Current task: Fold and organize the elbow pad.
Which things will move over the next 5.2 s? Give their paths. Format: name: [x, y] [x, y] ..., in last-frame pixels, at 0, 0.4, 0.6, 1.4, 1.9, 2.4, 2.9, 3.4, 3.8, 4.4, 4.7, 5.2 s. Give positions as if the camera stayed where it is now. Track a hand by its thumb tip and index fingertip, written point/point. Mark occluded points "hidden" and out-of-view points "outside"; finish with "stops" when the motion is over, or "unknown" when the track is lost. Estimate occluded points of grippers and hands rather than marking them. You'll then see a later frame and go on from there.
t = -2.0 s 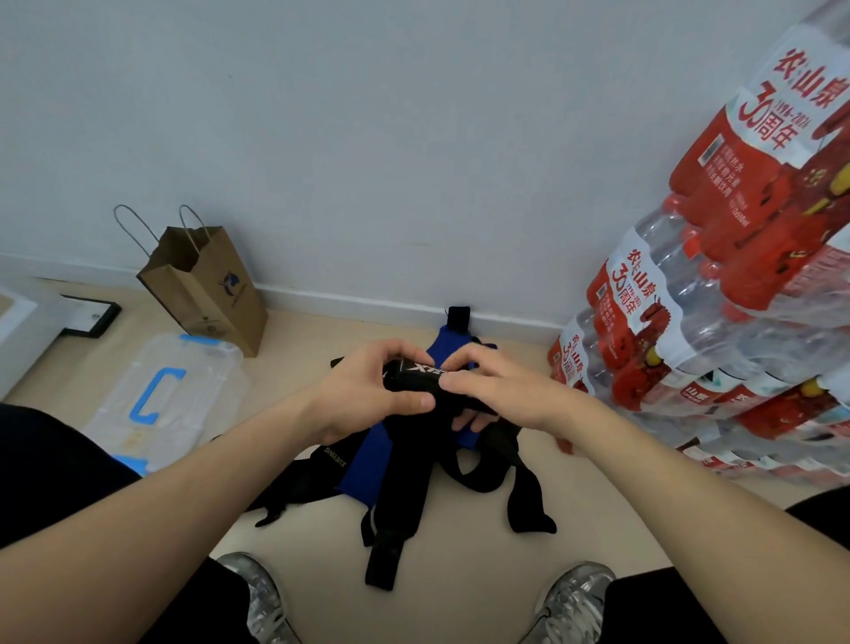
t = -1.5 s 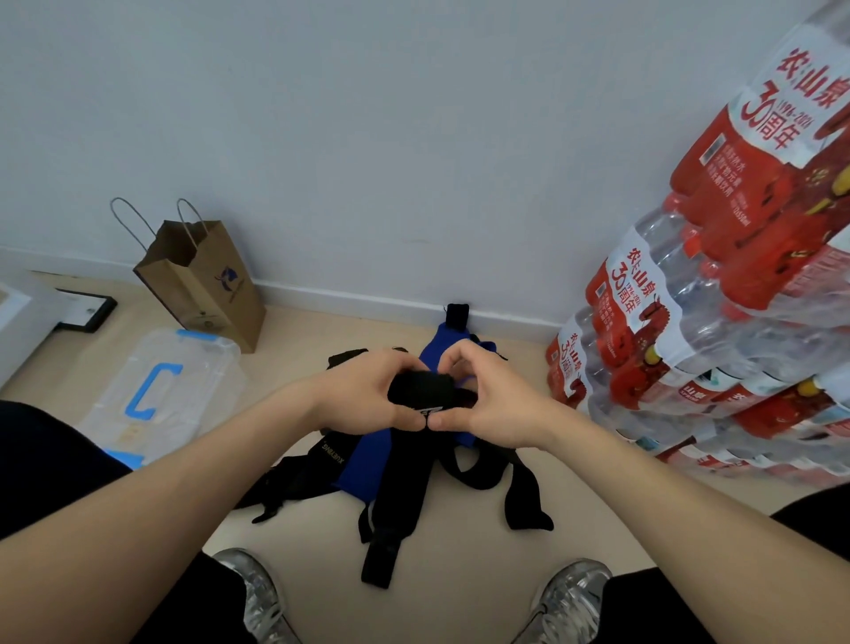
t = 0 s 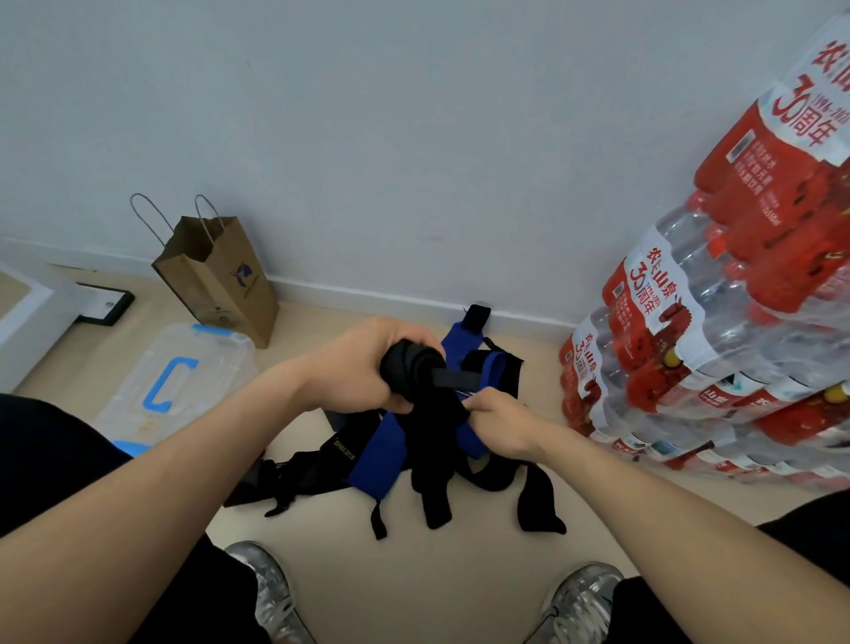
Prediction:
black elbow pad with white logo: [422, 396] [420, 435] [413, 451] [403, 427] [408, 430] [408, 362] [434, 309] [455, 263] [441, 267] [443, 271] [466, 289] [452, 255]
left hand: [400, 406]/[436, 370] [384, 458]/[425, 425] [375, 475]/[411, 446] [380, 436]/[411, 406] [374, 437]/[403, 405] [403, 347]/[382, 300] [414, 282]/[414, 242] [448, 232]/[455, 193] [421, 263]/[451, 196] [416, 244]/[437, 200] [437, 294]/[462, 245] [442, 311]/[442, 236]
right hand: [475, 417]/[454, 442] [448, 457]/[454, 460] [464, 434]/[470, 450] [414, 440]/[399, 444] [415, 430]/[407, 426] [420, 359]/[399, 356] [417, 249]/[422, 308] [453, 194]/[448, 203] [450, 221]/[437, 237] [444, 269]/[464, 218] [460, 257]/[462, 234] [471, 225]/[468, 226]

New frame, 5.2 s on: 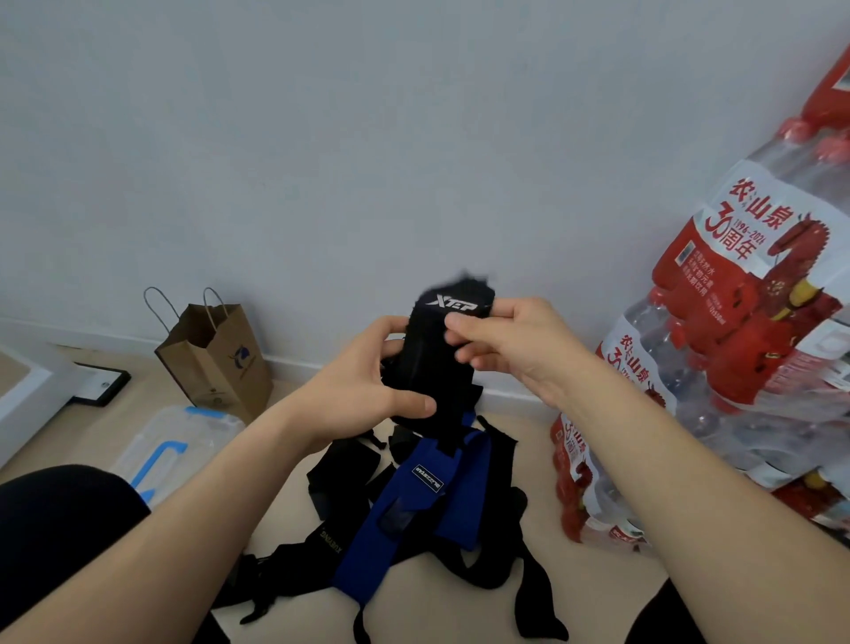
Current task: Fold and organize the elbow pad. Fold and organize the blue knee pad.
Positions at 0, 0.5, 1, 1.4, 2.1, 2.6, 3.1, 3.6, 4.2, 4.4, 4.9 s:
black elbow pad with white logo: [436, 352] [439, 352] [436, 351] [434, 347] [421, 358] [428, 359] [418, 371] [415, 410] [289, 602] outside [254, 587]
left hand: [427, 405]/[427, 335] [454, 409]/[410, 307] [461, 392]/[414, 297] [470, 399]/[416, 282] [434, 404]/[410, 337] [423, 330]/[426, 345] [422, 381]/[406, 336] [428, 397]/[412, 367] [295, 618]/[283, 572] [282, 637]/[247, 633] [242, 578]/[220, 569]
right hand: [452, 326]/[450, 324] [471, 322]/[476, 327] [486, 331]/[470, 329] [464, 327]/[451, 322] [432, 339]/[421, 347] [429, 323]/[421, 324] [420, 351]/[413, 350] [414, 364]/[416, 378] [462, 568]/[461, 562] [455, 568]/[453, 571] [435, 591]/[440, 610]

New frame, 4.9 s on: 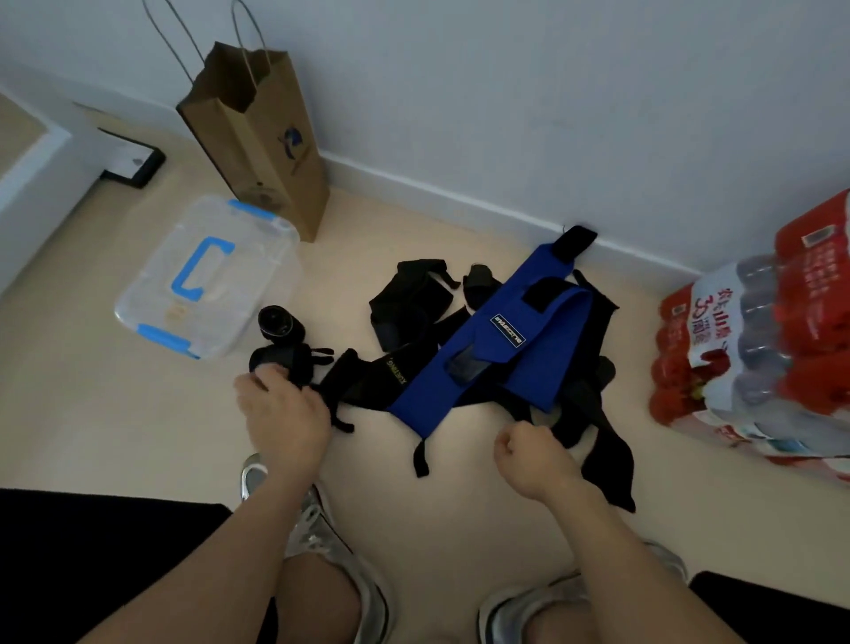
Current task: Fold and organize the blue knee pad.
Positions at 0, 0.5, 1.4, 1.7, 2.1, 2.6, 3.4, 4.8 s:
blue knee wrap: [538, 332] [545, 336] [706, 239] [782, 214] [803, 268] [699, 377] [585, 378] [611, 332]
blue knee wrap: [465, 348] [471, 342] [539, 319] [609, 256] [559, 390] [446, 636] [438, 550] [520, 506]
left hand: [304, 394]/[281, 382] [437, 428]/[431, 391] [462, 323]/[488, 305] [552, 165]/[546, 140] [590, 148]/[560, 178] [617, 472]/[637, 447] [535, 306]/[547, 283] [540, 289]/[611, 314]
right hand: [504, 444]/[508, 463] [527, 384]/[564, 375] [723, 180]/[769, 194] outside outside [810, 249]/[772, 255] [605, 472]/[560, 414] [638, 313]/[632, 309]

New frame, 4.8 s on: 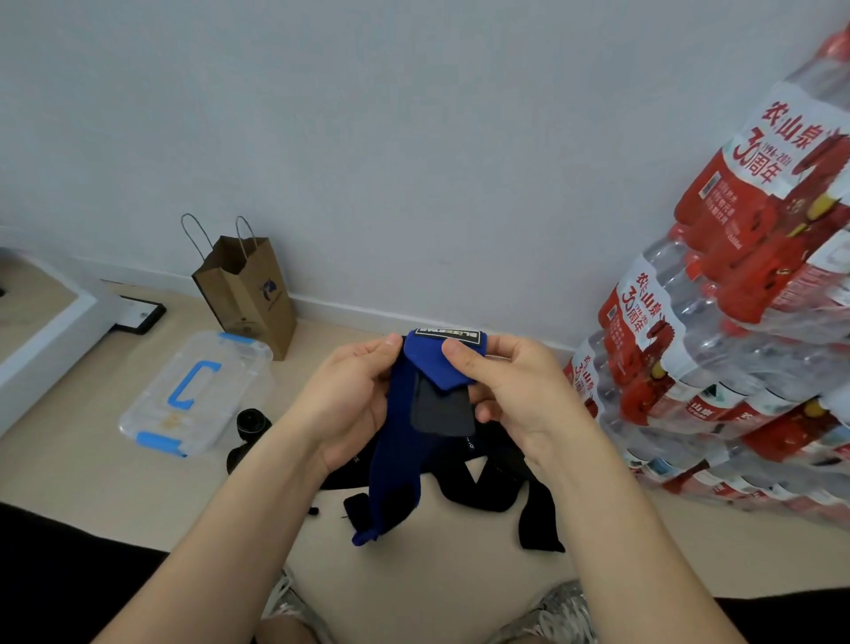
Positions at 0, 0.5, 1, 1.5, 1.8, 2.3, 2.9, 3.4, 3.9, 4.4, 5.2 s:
blue knee wrap: [438, 359] [431, 355] [447, 318] [483, 326] [514, 337] [529, 322] [550, 313] [446, 423] [423, 440] [421, 429] [416, 419]
blue knee wrap: [396, 451] [399, 458] [423, 438] [379, 477] [375, 521] [395, 548] [371, 518] [376, 549] [363, 547] stops
left hand: [399, 341]/[438, 350] [388, 337]/[425, 355] [427, 334]/[441, 355] [428, 370]/[433, 392] [435, 439]/[435, 454] [471, 470]/[425, 412] [372, 468]/[375, 477] [398, 480]/[395, 494] [418, 361]/[434, 359] [420, 339]/[454, 354] [413, 347]/[426, 342]
right hand: [444, 345]/[451, 347] [423, 354]/[445, 347] [443, 318]/[449, 334] [482, 317]/[483, 303] [516, 329]/[517, 286] [506, 339]/[515, 309] [527, 315]/[573, 302] [476, 347]/[458, 333] [424, 353]/[465, 316] [432, 325]/[460, 337] [435, 358]/[440, 349]

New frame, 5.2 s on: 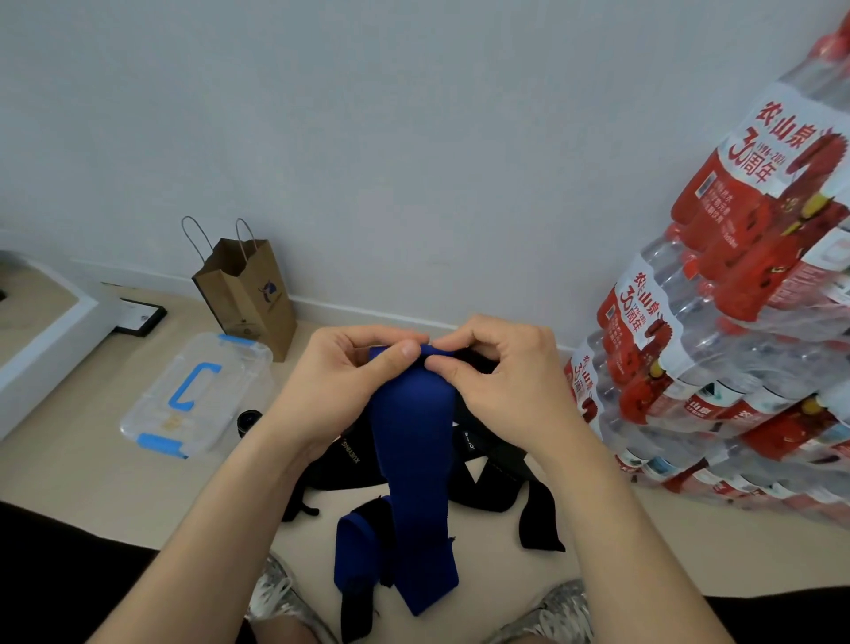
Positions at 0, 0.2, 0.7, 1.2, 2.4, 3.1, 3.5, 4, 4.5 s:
blue knee wrap: [414, 418] [414, 415] [421, 414] [427, 408] [428, 398] [427, 387] [427, 381] [424, 379] [417, 366]
blue knee wrap: [363, 544] [362, 543] [362, 542] [367, 535] [363, 532] [358, 532] [358, 529] [366, 530] [380, 519]
left hand: [411, 347]/[424, 341] [415, 370]/[418, 342] [416, 374]/[416, 341] [420, 365]/[420, 349] [415, 356]/[436, 348] [425, 382]/[441, 346] [414, 335]/[435, 330] [422, 358]/[438, 335] [417, 355]/[420, 319]
right hand: [433, 357]/[438, 348] [436, 363]/[432, 348] [440, 361]/[436, 339] [436, 371]/[445, 357] [445, 345]/[436, 365] [443, 349]/[439, 329] [429, 365]/[443, 344] [440, 350]/[429, 331] [441, 357]/[437, 317]

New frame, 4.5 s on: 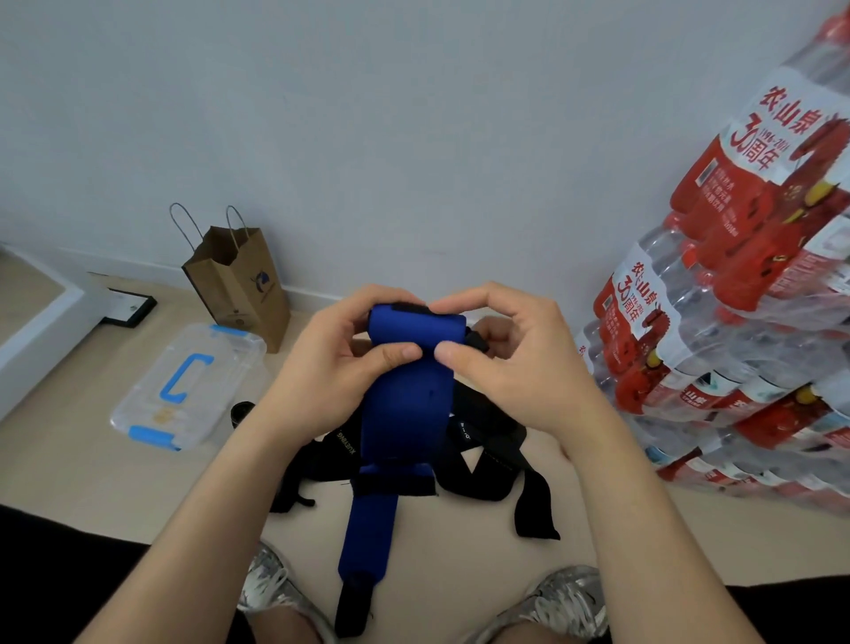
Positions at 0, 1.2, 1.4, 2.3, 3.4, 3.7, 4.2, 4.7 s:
blue knee wrap: [414, 356] [422, 354] [421, 351] [420, 351] [402, 292] [427, 310] [434, 322] [439, 320]
blue knee wrap: [377, 511] [391, 505] [401, 492] [416, 472] [411, 400] [425, 406] [424, 397] [438, 376]
left hand: [414, 345]/[418, 308] [420, 347]/[430, 308] [410, 328]/[428, 319] [409, 357]/[418, 309] [396, 315]/[398, 281] [413, 341]/[413, 287] [422, 308]/[443, 320] [435, 346]/[432, 294]
right hand: [440, 347]/[435, 306] [436, 331]/[440, 324] [426, 350]/[444, 312] [433, 343]/[443, 303] [418, 329]/[456, 328] [441, 336]/[447, 276] [426, 349]/[438, 289] [446, 335]/[451, 287]

